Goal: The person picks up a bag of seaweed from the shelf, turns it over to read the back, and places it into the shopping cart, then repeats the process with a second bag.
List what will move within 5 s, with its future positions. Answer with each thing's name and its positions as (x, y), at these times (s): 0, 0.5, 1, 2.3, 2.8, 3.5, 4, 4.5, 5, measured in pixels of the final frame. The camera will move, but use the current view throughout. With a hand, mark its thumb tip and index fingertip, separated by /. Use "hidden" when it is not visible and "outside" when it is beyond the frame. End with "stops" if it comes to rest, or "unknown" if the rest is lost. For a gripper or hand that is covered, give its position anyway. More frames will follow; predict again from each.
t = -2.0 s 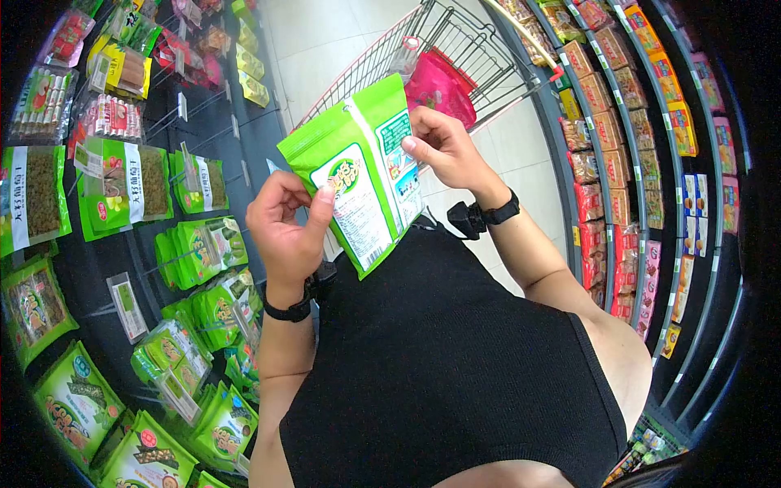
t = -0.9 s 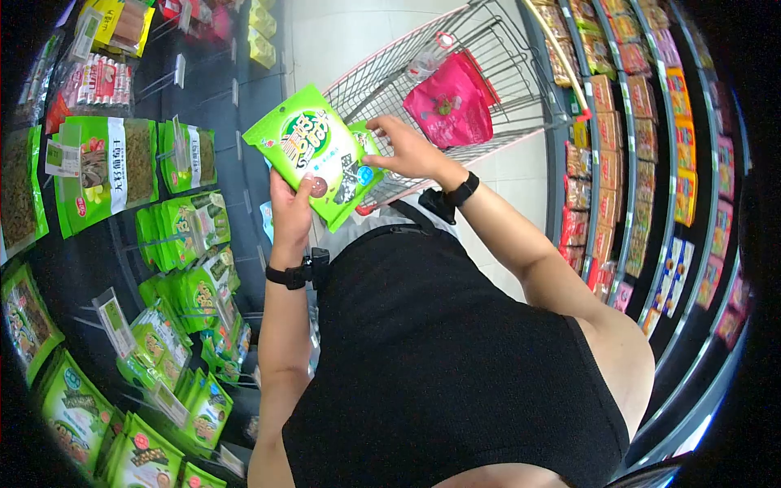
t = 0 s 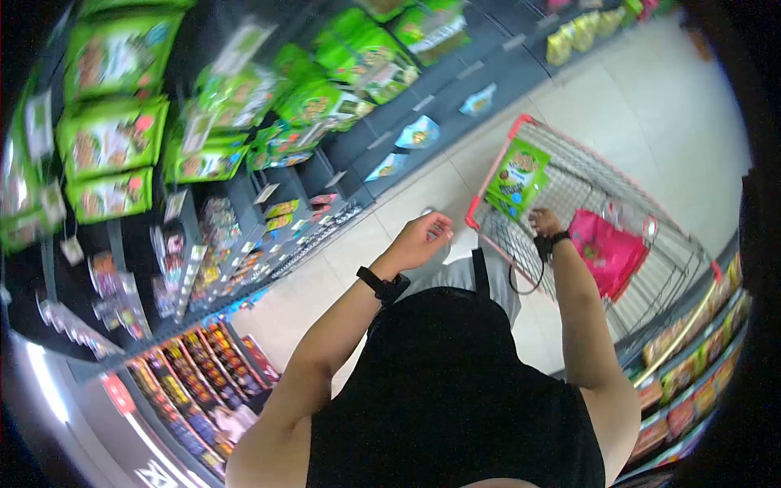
green seaweed bag: hidden (205, 161) (209, 155) (240, 250) (264, 283) (258, 293) (262, 290) (284, 279) (327, 228)
left hand: (450, 235)/(450, 227) (220, 189)/(224, 187) (224, 183)/(228, 180) (257, 279)/(242, 262) (259, 296)/(261, 284) (257, 312)/(258, 297) (258, 309)/(258, 295) (276, 291)/(280, 276) (355, 281)/(350, 236)
right hand: (530, 215)/(529, 209) (527, 206)/(524, 205) (490, 222)/(492, 220) (261, 262)/(263, 241) (300, 305)/(310, 261) (301, 321)/(308, 272) (303, 313)/(311, 268) (318, 302)/(328, 260) (342, 266)/(349, 226)

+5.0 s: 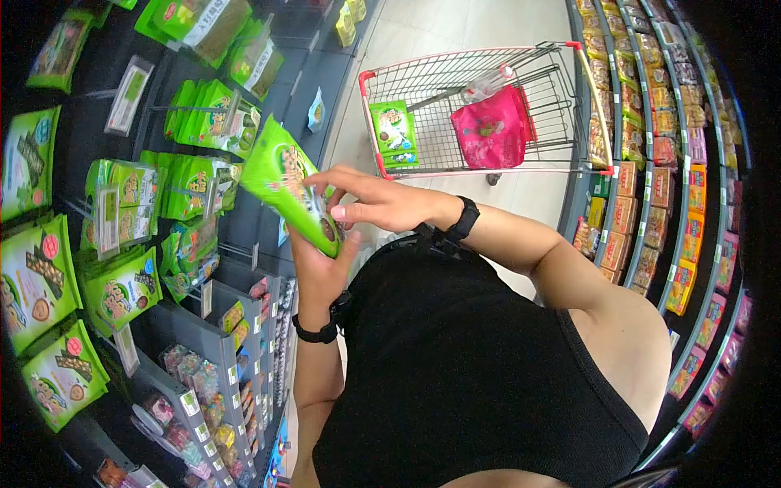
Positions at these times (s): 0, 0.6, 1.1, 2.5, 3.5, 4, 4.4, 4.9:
green seaweed bag: (293, 185) (379, 143) (438, 138) (399, 127) stops
green seaweed bag: (124, 290) (124, 290) (124, 290) (124, 290) (141, 320) (173, 320) (188, 293) (230, 258)
left hand: (354, 230)/(315, 200) (398, 155)/(385, 148) (392, 139)/(388, 136) (172, 282)/(165, 286) (150, 342)/(144, 336) (181, 342)/(171, 333) (219, 308)/(206, 312) (230, 295)/(205, 294)
right hand: (333, 214)/(308, 185) (408, 136)/(399, 139) (445, 139)/(446, 138) (401, 143)/(403, 146) (310, 164)/(329, 139) (213, 247)/(209, 240) (224, 336)/(191, 297) (249, 250)/(239, 239)

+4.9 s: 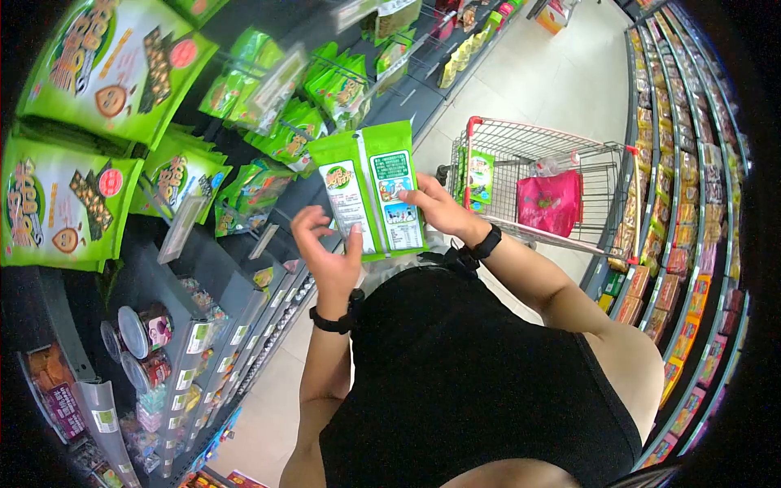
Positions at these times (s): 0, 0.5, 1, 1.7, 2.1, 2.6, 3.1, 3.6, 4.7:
green seaweed bag: (370, 193) (430, 171) (444, 157) (439, 161) (414, 160) (480, 132) (506, 190) (476, 171) (475, 170)
left hand: (355, 226)/(326, 213) (429, 210)/(419, 192) (453, 197)/(442, 182) (463, 196)/(449, 189) (444, 185)/(430, 179) (513, 178)/(508, 157) (522, 185)/(518, 169) (514, 187)/(509, 177) (190, 208)/(184, 212)
right hand: (398, 192)/(384, 181) (469, 163)/(453, 141) (489, 149)/(470, 127) (481, 148)/(458, 125) (466, 157)/(462, 133) (513, 139)/(502, 130) (515, 190)/(515, 189) (481, 169)/(479, 174) (472, 172)/(468, 176)

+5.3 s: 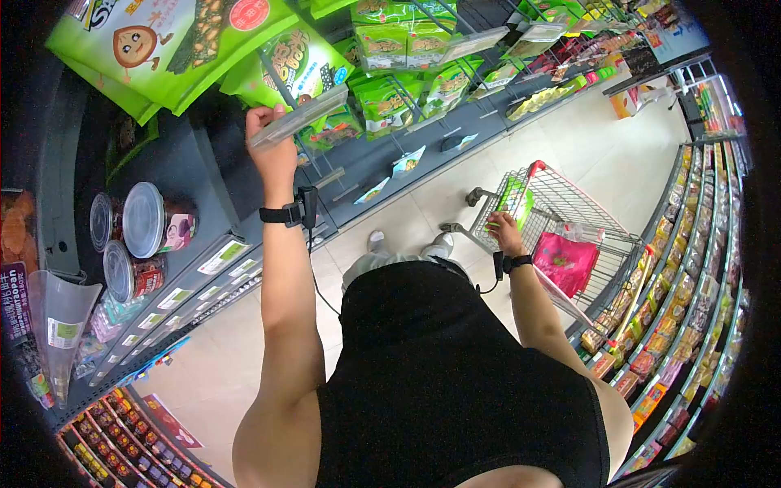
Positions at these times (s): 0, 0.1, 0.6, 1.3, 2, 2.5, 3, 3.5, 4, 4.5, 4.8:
green seaweed bag: (290, 73) (289, 73) (315, 115) (434, 177) (519, 198) (563, 198) (586, 200) (601, 207) (606, 212) (611, 214) (608, 208)
left hand: (282, 107)/(273, 111) (277, 109)/(270, 116) (309, 155)/(280, 141) (442, 223)/(437, 197) (494, 222)/(484, 198) (546, 228)/(535, 208) (574, 230)/(566, 211) (594, 235)/(587, 216) (600, 236)/(594, 219) (605, 237)/(601, 219) (596, 236)/(605, 200)
right hand: (496, 214)/(492, 214) (493, 213)/(488, 214) (487, 195)/(482, 192) (440, 216)/(430, 199) (534, 206)/(522, 195) (573, 206)/(563, 192) (592, 205)/(582, 194) (603, 210)/(593, 200) (606, 216)/(597, 206) stops

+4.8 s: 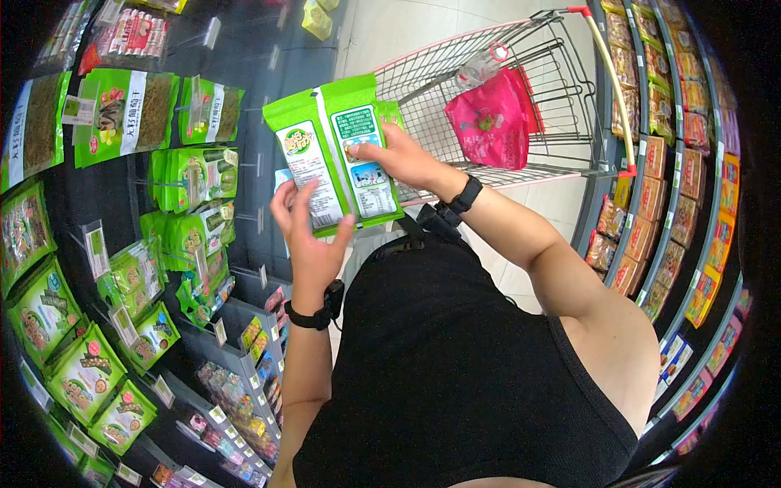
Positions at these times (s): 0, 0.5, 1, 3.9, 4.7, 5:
green seaweed bag: (336, 155) (331, 169) (385, 142) (378, 144) stops
green seaweed bag: (149, 339) (149, 339) hidden hidden (193, 365) (219, 356)
left hand: (353, 217)/(299, 178) (357, 216)/(329, 173) (376, 218)/(364, 188) (161, 344)/(161, 328) (218, 396)/(209, 388) (247, 386)/(238, 382)
right hand: (350, 153)/(339, 144) (352, 180)/(342, 147) (404, 142)/(397, 141) (377, 227)/(393, 214) (338, 244)/(342, 241) (306, 268)/(306, 265)

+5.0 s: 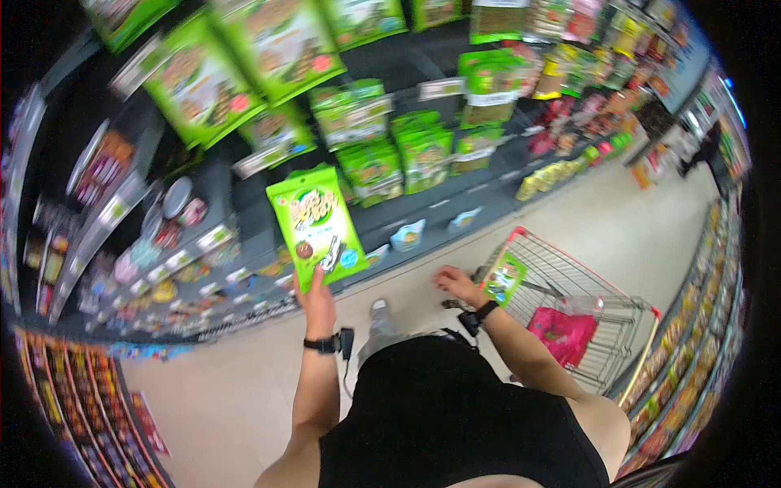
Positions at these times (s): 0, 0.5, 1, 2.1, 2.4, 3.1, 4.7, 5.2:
green seaweed bag: (316, 227) (502, 265) (553, 300) (548, 215) (547, 211) (578, 212) hidden (515, 278)
left hand: (318, 268)/(308, 257) (487, 325)/(499, 308) (527, 320)/(527, 312) (517, 210)/(517, 212) (521, 208)/(519, 210) (548, 215)/(548, 214) unknown
right hand: (437, 278)/(434, 278) (505, 284)/(500, 270) (554, 317)/(556, 308) (551, 242)/(563, 244) (545, 239)/(562, 240) (583, 240)/(599, 236) unknown

